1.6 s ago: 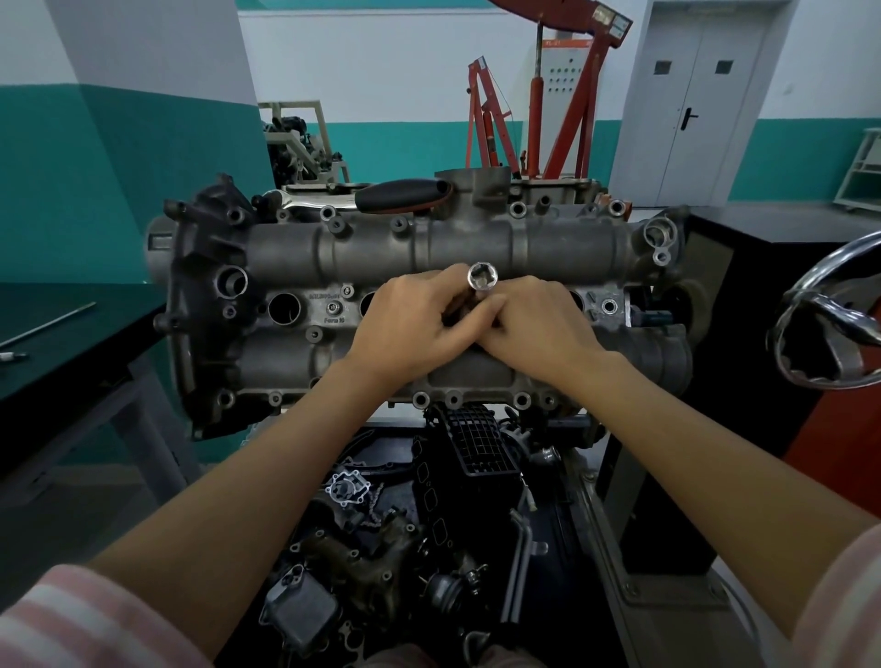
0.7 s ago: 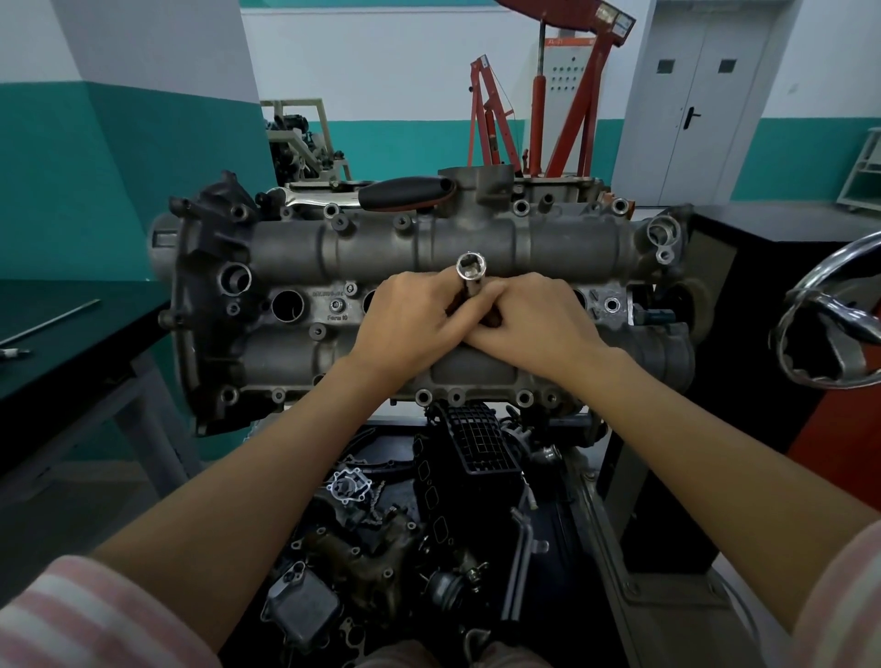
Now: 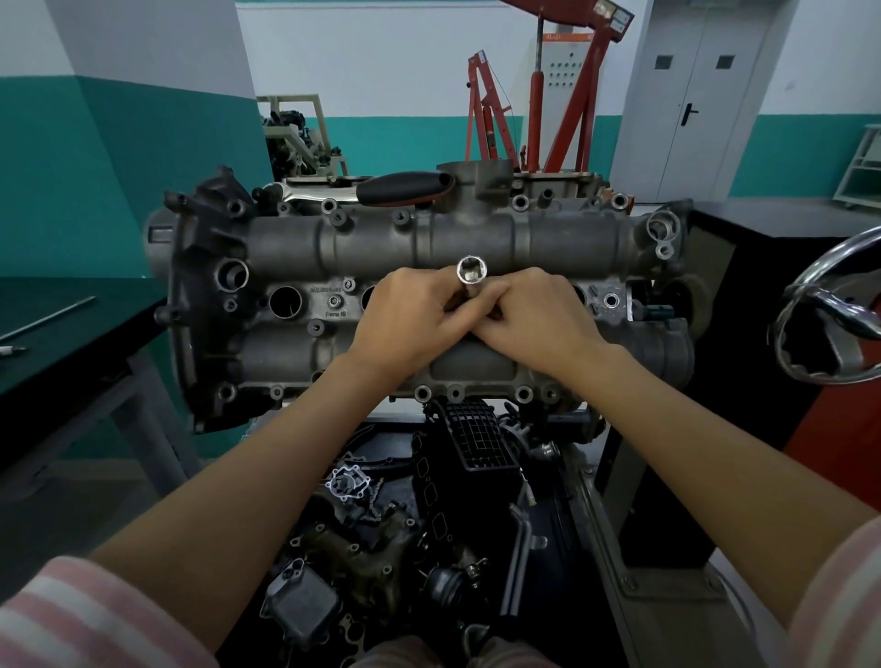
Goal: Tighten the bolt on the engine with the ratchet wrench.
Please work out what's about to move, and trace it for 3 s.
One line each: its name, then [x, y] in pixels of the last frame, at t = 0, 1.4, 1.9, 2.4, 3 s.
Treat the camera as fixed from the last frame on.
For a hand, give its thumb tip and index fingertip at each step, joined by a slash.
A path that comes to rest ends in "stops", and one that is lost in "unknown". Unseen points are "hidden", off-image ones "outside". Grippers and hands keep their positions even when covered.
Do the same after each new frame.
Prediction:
left hand: [498, 280]/[458, 310] [489, 282]/[460, 303] [487, 285]/[464, 298] stops
right hand: [456, 307]/[481, 313] [458, 310]/[473, 288] [459, 307]/[474, 288] [466, 308]/[478, 294] [465, 306]/[475, 284]

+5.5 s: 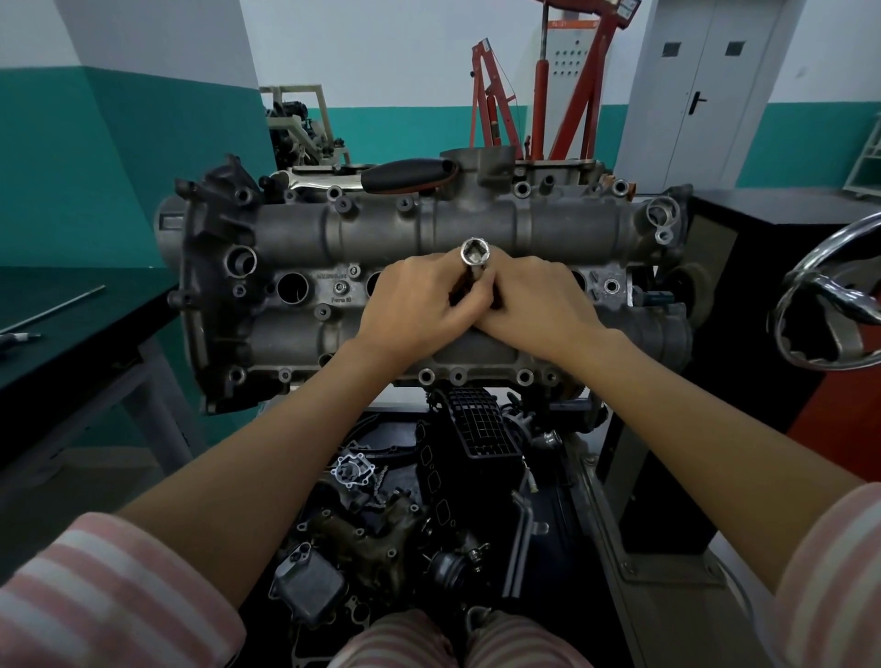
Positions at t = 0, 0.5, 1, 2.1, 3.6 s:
left hand: [490, 266]/[463, 302] [490, 266]/[470, 280] [496, 269]/[465, 289] [503, 268]/[453, 305] [495, 267]/[464, 292]

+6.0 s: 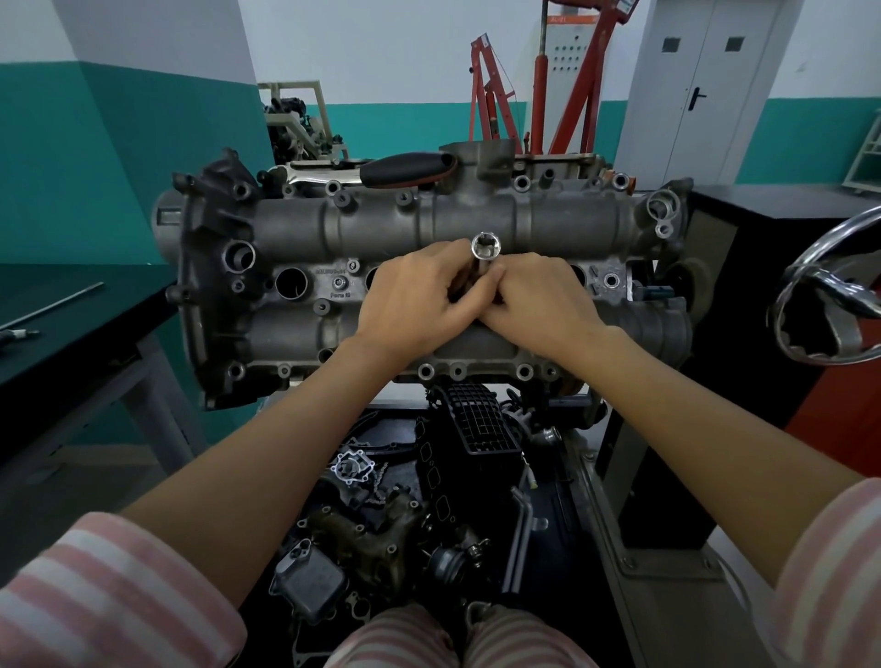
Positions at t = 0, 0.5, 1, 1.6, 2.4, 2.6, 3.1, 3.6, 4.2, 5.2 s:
left hand: [498, 263]/[466, 282] [497, 262]/[444, 295] [493, 261]/[464, 280] [491, 261]/[466, 274] [493, 258]/[463, 293] [498, 260]/[445, 297] [489, 258]/[463, 281] [497, 261]/[462, 290] [498, 262]/[454, 293] [491, 260]/[462, 285]

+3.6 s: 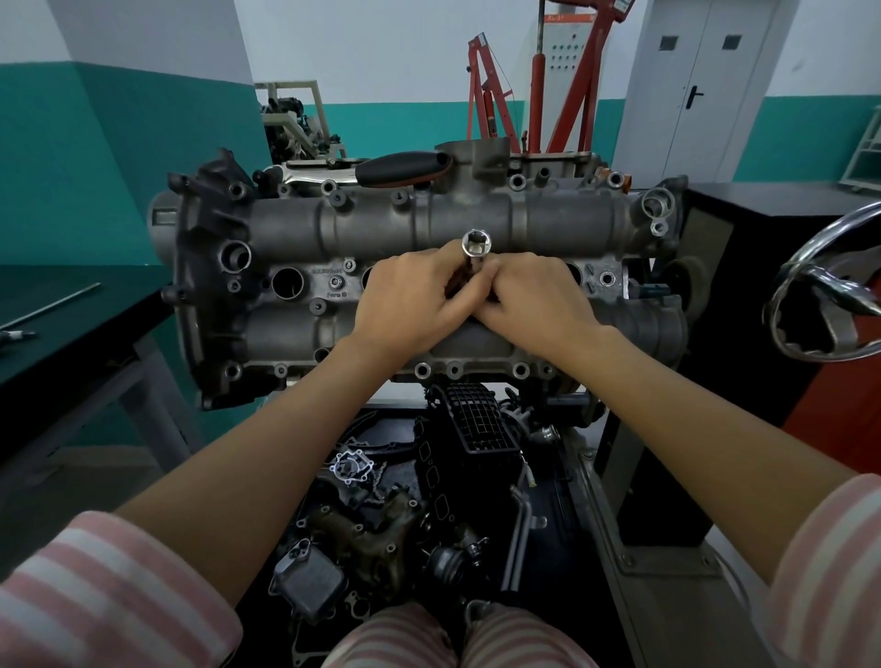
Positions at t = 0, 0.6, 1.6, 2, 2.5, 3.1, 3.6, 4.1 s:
left hand: [493, 260]/[458, 290] [494, 261]/[450, 292] [487, 259]/[458, 284] [485, 257]/[452, 285] [493, 257]/[454, 292] [488, 259]/[446, 294] [484, 262]/[463, 275] [496, 260]/[440, 300]
right hand: [464, 286]/[482, 287] [462, 288]/[479, 287] [467, 287]/[484, 288] [466, 288]/[479, 286] [467, 285]/[476, 285] [463, 286]/[473, 287] [468, 284]/[477, 268] [467, 281]/[482, 285]

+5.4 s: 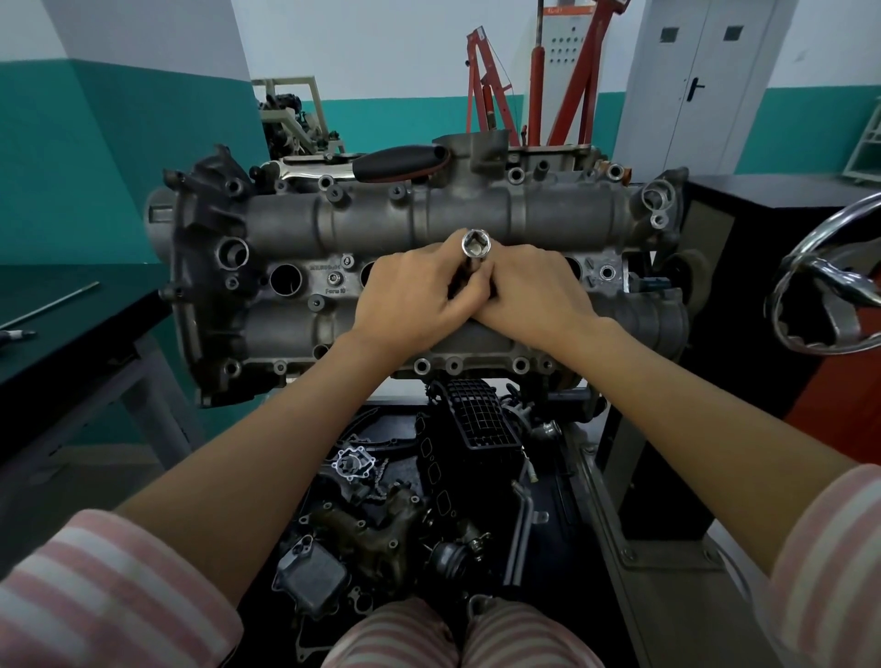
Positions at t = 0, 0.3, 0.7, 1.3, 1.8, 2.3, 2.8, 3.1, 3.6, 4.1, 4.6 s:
left hand: [488, 259]/[463, 274] [487, 258]/[441, 292] [484, 258]/[464, 275] [491, 255]/[453, 287] [491, 256]/[444, 289] [487, 260]/[459, 276] [490, 257]/[466, 291] [488, 253]/[448, 287] [477, 251]/[456, 269] [485, 253]/[450, 278] [489, 255]/[451, 284]

